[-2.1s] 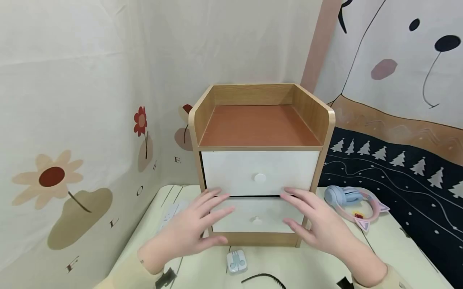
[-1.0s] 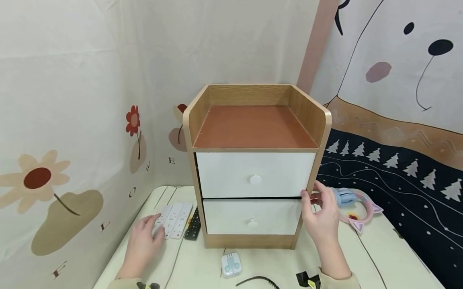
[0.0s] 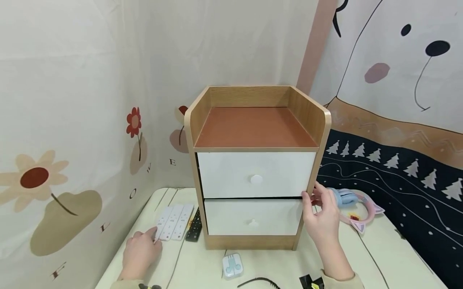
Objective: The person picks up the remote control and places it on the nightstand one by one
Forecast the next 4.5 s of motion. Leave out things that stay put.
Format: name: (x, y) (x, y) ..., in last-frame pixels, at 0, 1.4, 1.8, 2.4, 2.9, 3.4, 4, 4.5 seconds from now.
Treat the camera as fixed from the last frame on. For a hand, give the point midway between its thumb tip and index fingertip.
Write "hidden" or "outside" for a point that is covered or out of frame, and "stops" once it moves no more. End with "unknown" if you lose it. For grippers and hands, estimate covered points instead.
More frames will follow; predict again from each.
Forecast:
white remote control: (163, 221) (166, 188) (166, 158) (182, 118) (244, 133) (251, 137) (272, 128) (280, 125)
left hand: (148, 236) (153, 202) (151, 176) (167, 143) (226, 151) (240, 150) (261, 139) (268, 135)

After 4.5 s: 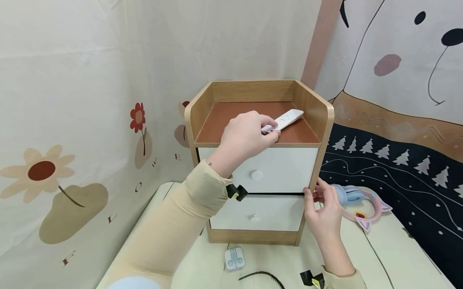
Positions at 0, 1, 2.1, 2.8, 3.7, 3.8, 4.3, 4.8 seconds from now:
left hand: (271, 131) (270, 131) (199, 162) (172, 187) (168, 214) (167, 216) (167, 224) (166, 226)

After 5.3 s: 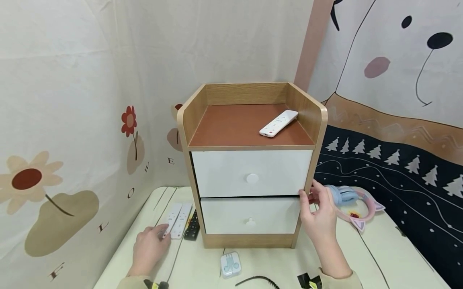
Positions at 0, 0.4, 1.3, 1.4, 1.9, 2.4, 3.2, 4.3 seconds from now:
white remote control: (172, 219) (171, 220) (171, 209) (171, 204) (169, 168) (160, 146) (138, 126) (227, 131)
left hand: (160, 232) (160, 232) (162, 218) (162, 213) (157, 186) (148, 167) (124, 151) (216, 144)

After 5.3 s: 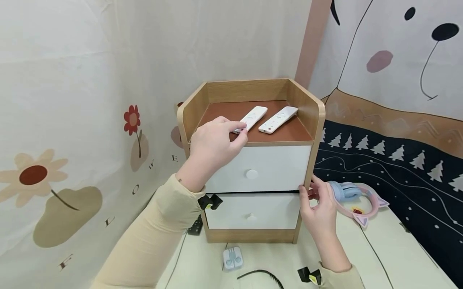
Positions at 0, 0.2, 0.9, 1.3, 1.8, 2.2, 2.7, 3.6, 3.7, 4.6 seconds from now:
left hand: (238, 130) (240, 129) (238, 128) (224, 144) (194, 172) (186, 189) (181, 200) (174, 218) (174, 221) (174, 227)

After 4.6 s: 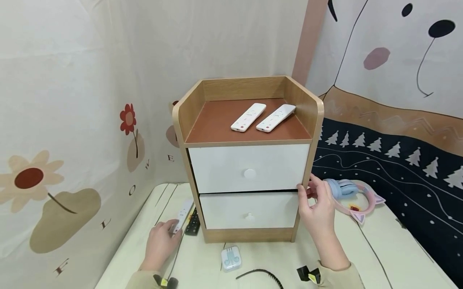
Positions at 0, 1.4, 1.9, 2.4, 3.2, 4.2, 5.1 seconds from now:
white remote control: (183, 216) (187, 215) (184, 212) (179, 201) (157, 132) (204, 114) (218, 127)
left hand: (171, 227) (174, 228) (172, 225) (168, 213) (144, 151) (186, 138) (208, 142)

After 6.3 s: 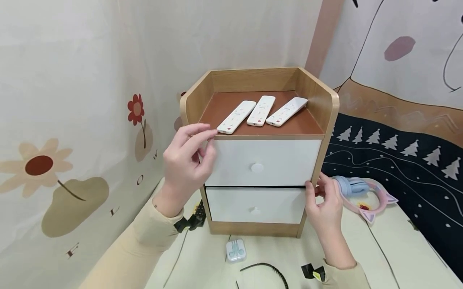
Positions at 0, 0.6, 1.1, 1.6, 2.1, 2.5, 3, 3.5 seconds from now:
left hand: (205, 136) (166, 169) (183, 190) (191, 209) (191, 215) (190, 219) stops

